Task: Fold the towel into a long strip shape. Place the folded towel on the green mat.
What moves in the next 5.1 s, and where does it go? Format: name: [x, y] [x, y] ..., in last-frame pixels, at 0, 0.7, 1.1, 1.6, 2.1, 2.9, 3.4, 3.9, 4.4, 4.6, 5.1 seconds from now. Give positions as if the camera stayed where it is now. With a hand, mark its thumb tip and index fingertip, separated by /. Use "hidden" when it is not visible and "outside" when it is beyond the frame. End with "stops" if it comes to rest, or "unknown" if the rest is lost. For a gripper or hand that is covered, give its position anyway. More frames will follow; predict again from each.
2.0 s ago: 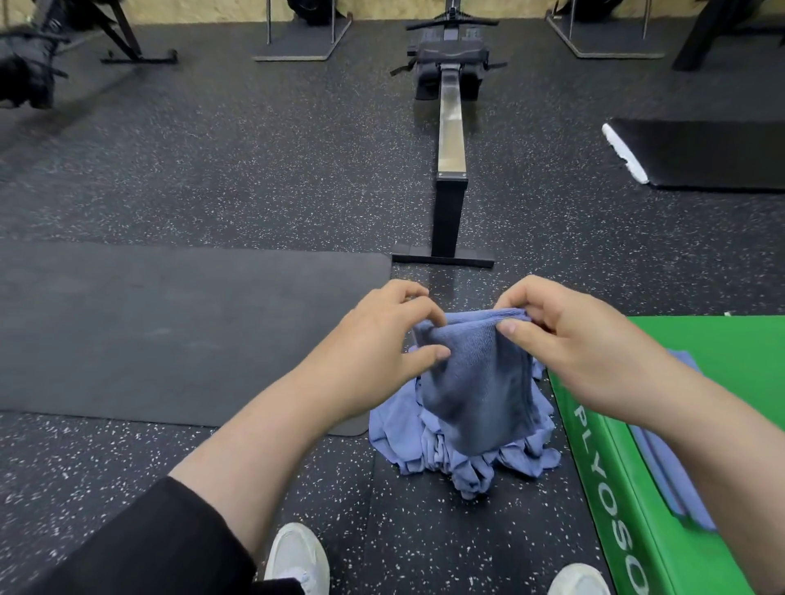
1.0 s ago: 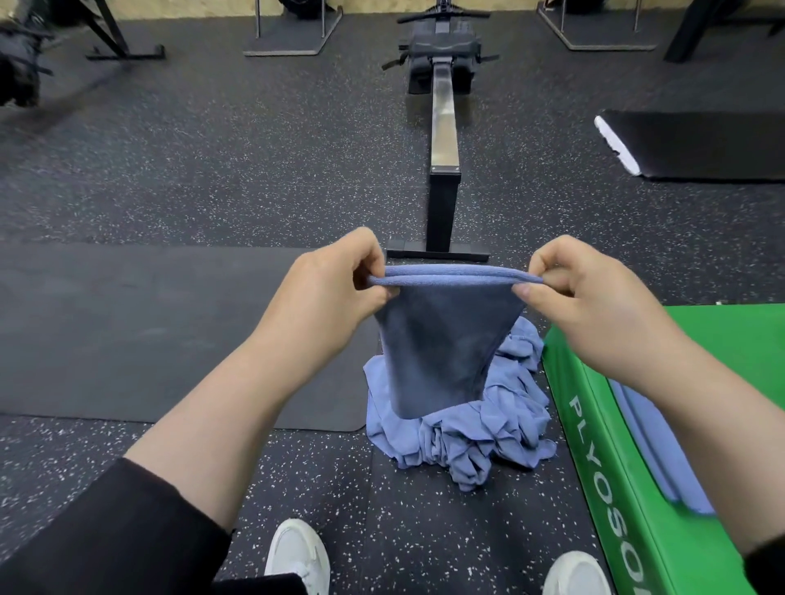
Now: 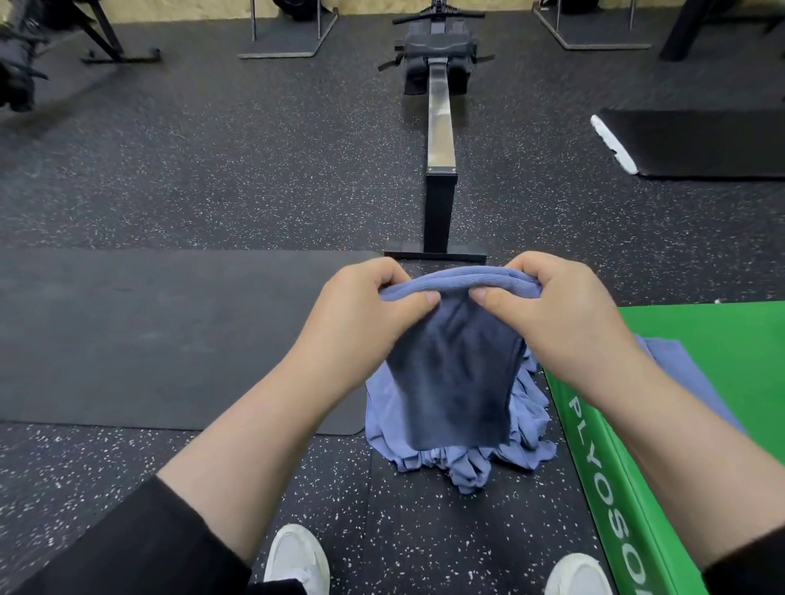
blue towel: [456, 358] [438, 333] [455, 333] [430, 340] [432, 320] [718, 323] [733, 425] [674, 415] [669, 415] [652, 386] [652, 386]
left hand: [435, 295]/[411, 307] [430, 274]/[424, 317] [441, 283]/[430, 262] [410, 238]/[416, 253] [416, 237]/[417, 232] [709, 190]/[680, 186] [709, 325]/[703, 307] [654, 339]/[628, 315] [675, 421]/[663, 397] [647, 391]/[637, 377] [429, 372]/[421, 373]
right hand: [475, 288]/[500, 304] [447, 298]/[452, 320] [477, 290]/[457, 274] [427, 316]/[425, 300] [427, 349]/[424, 336] outside/[782, 422] outside [723, 486]/[751, 458] [704, 483]/[708, 479] [666, 435]/[668, 427] [495, 349]/[494, 344]

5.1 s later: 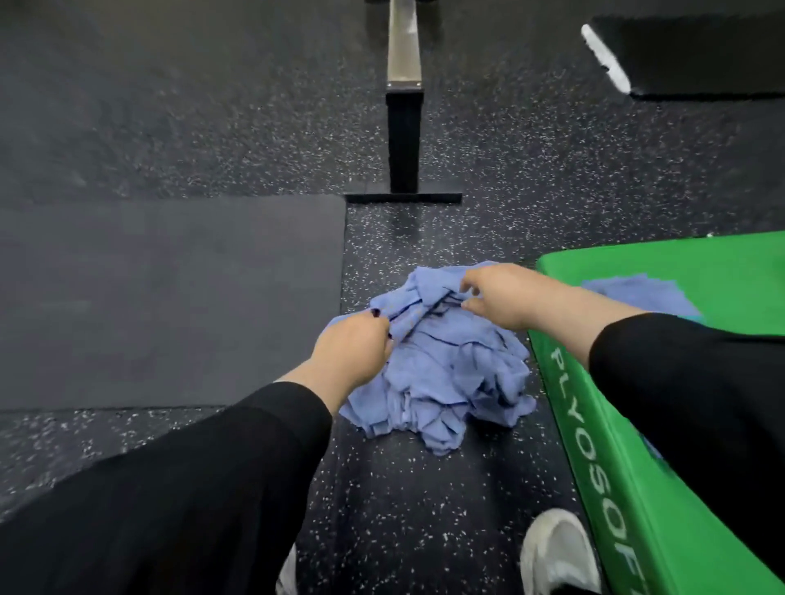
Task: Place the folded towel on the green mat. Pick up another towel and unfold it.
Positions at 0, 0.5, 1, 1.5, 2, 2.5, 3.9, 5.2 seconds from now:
blue towel: hidden [435, 354] [457, 357] [471, 319] [438, 422] [444, 300] [413, 296] [359, 354]
left hand: [389, 333]/[381, 333] [405, 347]/[399, 346] [413, 351]/[406, 352] [401, 270]/[405, 270] [391, 242]/[441, 192] [363, 257]/[345, 281] [383, 215]/[379, 244] [387, 237]/[365, 270]
right hand: [466, 301]/[465, 295] [455, 384]/[462, 385] [450, 361]/[453, 355] [470, 240]/[485, 269] [442, 182]/[437, 198] [526, 109]/[521, 126] [466, 215]/[457, 155] [465, 180]/[466, 202]

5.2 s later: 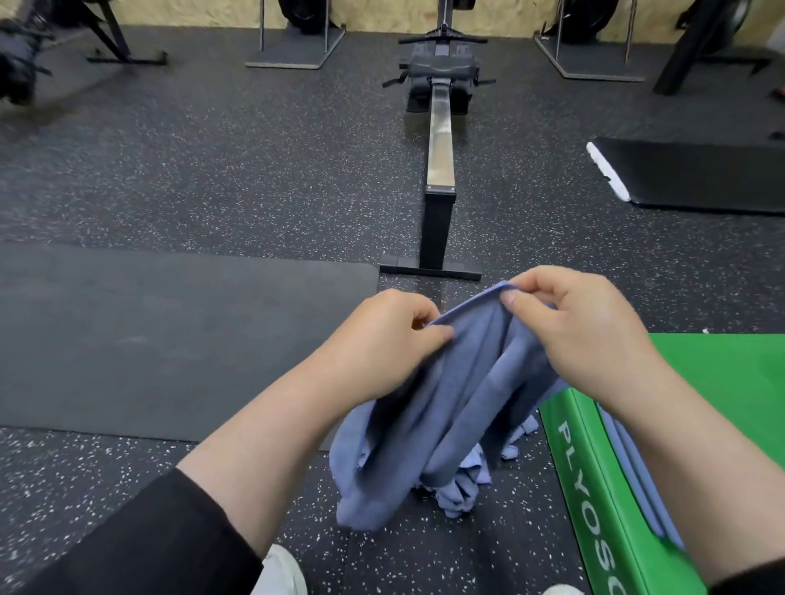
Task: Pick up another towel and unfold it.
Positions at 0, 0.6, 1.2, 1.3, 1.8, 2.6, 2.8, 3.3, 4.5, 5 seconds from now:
blue towel: [442, 399] [447, 385] [480, 358] [475, 358] [440, 408] [435, 414] [429, 415] [430, 404] [428, 376] [461, 397]
left hand: [449, 324]/[433, 345] [464, 315]/[463, 335] [403, 295]/[410, 313] [423, 297]/[427, 322] [395, 323]/[409, 332] [387, 260]/[377, 293] [399, 271]/[378, 314] [397, 272]/[401, 295] [432, 258]/[442, 282] [437, 286]/[441, 269]
right hand: [503, 293]/[503, 307] [461, 330]/[445, 310] [522, 316]/[526, 326] [497, 321]/[493, 302] [487, 308]/[486, 323] [510, 338]/[503, 333] [509, 337]/[479, 318] [511, 343]/[495, 338] [444, 345]/[444, 346] [453, 330]/[455, 333]

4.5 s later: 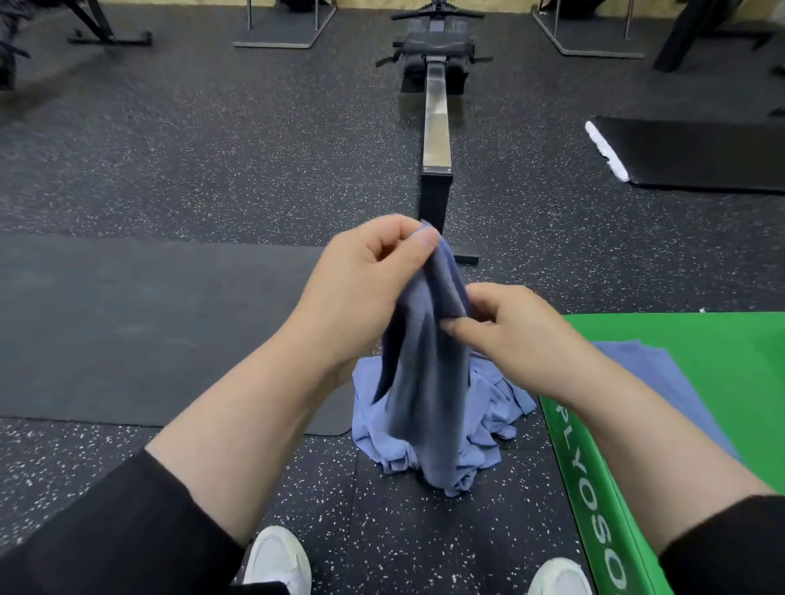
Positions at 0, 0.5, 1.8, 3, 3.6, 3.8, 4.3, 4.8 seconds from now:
blue towel: [427, 356] [460, 376] [427, 330] [420, 375] [424, 374] [428, 371] [436, 370] [482, 393]
left hand: [429, 234]/[440, 258] [434, 263]/[439, 246] [297, 213]/[299, 244] [410, 283]/[404, 303] [398, 262]/[399, 292] [432, 282]/[436, 298] [450, 308]/[475, 317] [454, 339]/[454, 346]
right hand: [442, 324]/[442, 325] [451, 309]/[453, 312] [497, 329]/[542, 344] [457, 306]/[495, 328] [463, 300]/[446, 319] [455, 306]/[433, 317] [461, 292]/[446, 296] [493, 294]/[467, 311]

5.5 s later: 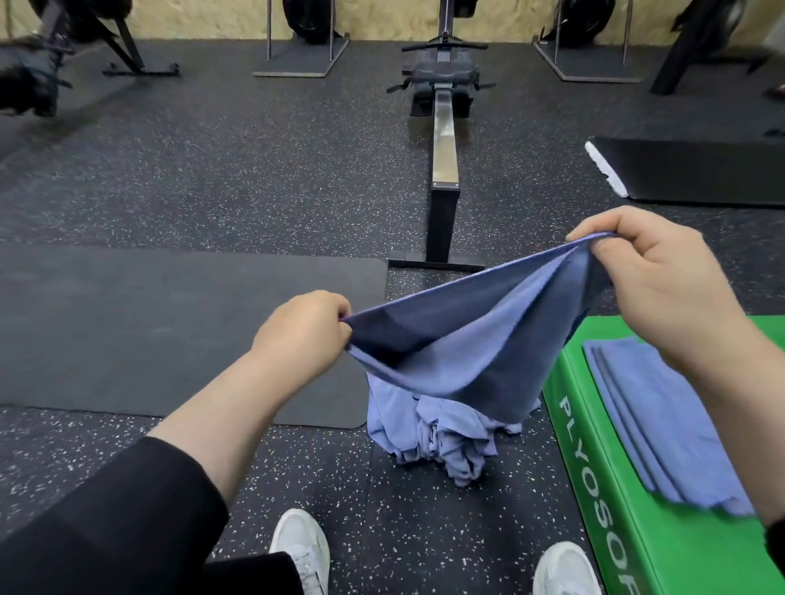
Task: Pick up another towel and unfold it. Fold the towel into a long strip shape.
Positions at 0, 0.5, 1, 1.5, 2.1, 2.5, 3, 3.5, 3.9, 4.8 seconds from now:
blue towel: [485, 337] [438, 361] [460, 320] [456, 354] [432, 336] [414, 401] [459, 351] [446, 327] [450, 345] [441, 391]
left hand: [332, 329]/[337, 337] [293, 292]/[316, 288] [313, 257]/[312, 272] [312, 260]/[306, 280] [424, 234]/[423, 248] [466, 283]/[451, 273] [331, 308]/[319, 321] [288, 258]/[292, 268] [321, 261]/[321, 274] [449, 295]/[452, 307]
right hand: [603, 243]/[570, 247] [600, 296]/[582, 305] [642, 258]/[621, 257] [632, 278]/[611, 281] [545, 293]/[545, 249] [440, 286]/[442, 294] [563, 255]/[559, 272] [601, 247]/[589, 264] [577, 262]/[589, 283] [447, 310]/[455, 341]

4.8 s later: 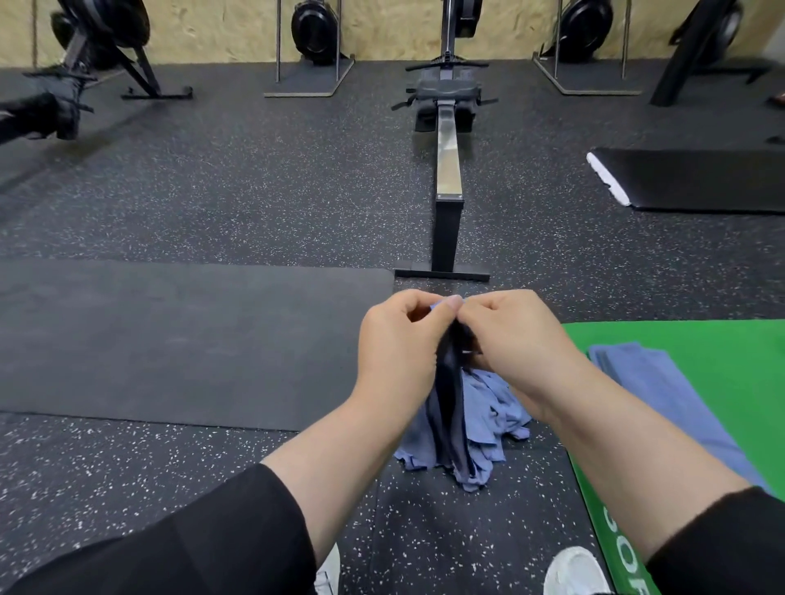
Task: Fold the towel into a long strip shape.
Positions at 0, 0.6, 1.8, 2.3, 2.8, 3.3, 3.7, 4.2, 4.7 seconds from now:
blue towel: [446, 386] [455, 370] [484, 369] [459, 339] [451, 328] [449, 319] [464, 341] [464, 331] [466, 291]
left hand: [453, 296]/[456, 307] [433, 317]/[441, 288] [432, 340]/[410, 346] [397, 299]/[386, 303] [395, 260]/[406, 216] [415, 258]/[428, 256] [441, 279]/[441, 276] [464, 279]/[448, 287] [457, 277]/[485, 259]
right hand: [451, 310]/[460, 340] [474, 302]/[457, 312] [528, 299]/[515, 310] [531, 286]/[523, 297] [538, 250]/[528, 248] [509, 264]/[510, 250] [506, 267]/[510, 273] [472, 276]/[484, 288] [472, 278]/[454, 256]

